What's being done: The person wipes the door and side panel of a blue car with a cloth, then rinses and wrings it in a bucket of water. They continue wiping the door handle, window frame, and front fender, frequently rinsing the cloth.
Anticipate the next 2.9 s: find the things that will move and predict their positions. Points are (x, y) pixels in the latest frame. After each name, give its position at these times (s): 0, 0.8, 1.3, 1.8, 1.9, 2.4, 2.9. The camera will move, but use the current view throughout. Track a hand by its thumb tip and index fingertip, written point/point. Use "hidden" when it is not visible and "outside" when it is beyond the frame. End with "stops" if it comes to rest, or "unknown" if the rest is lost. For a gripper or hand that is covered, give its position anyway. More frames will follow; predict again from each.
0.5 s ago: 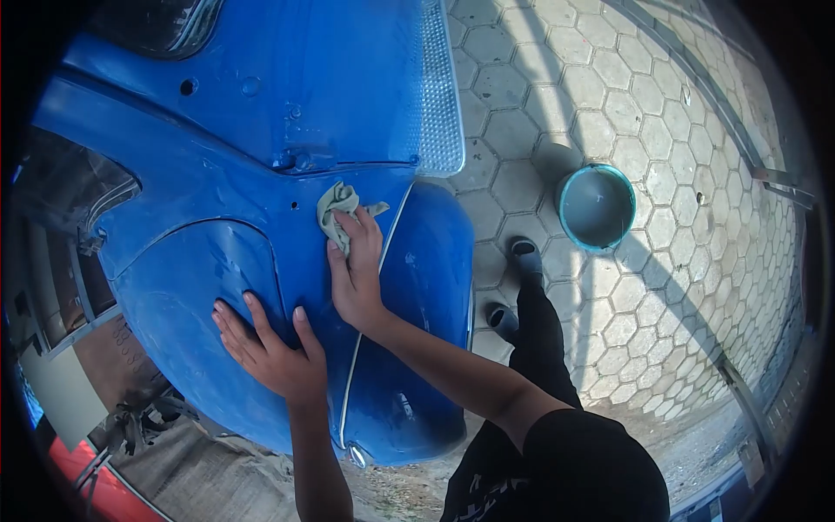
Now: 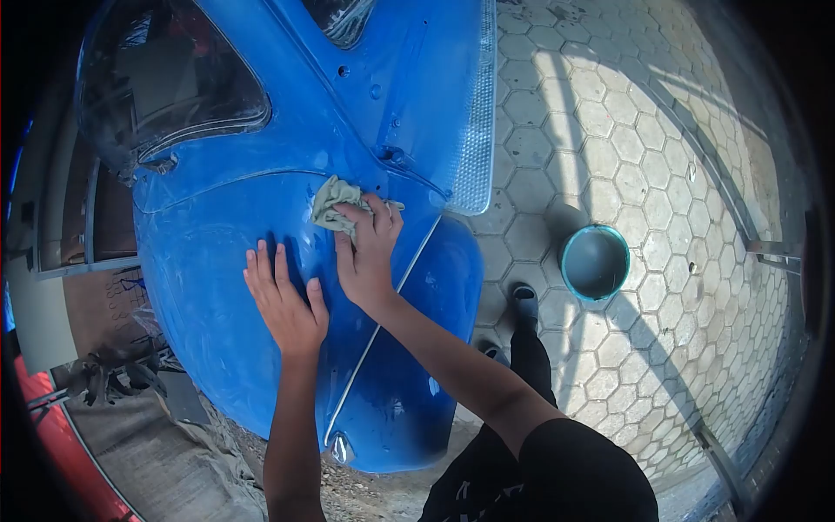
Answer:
pale green cloth: (338, 205) (395, 52) (391, 94) (404, 103) (398, 107) (357, 87) outside
left hand: (313, 275)/(277, 244) (315, 271)/(273, 241) (352, 149)/(312, 109) (356, 154)/(316, 119) (355, 157)/(317, 122) (351, 160)/(300, 126) (347, 154)/(297, 122)
right hand: (347, 222)/(355, 197) (397, 79)/(411, 54) (394, 116)/(393, 92) (402, 129)/(407, 107) (393, 131)/(397, 109) (357, 114)/(344, 89) outside

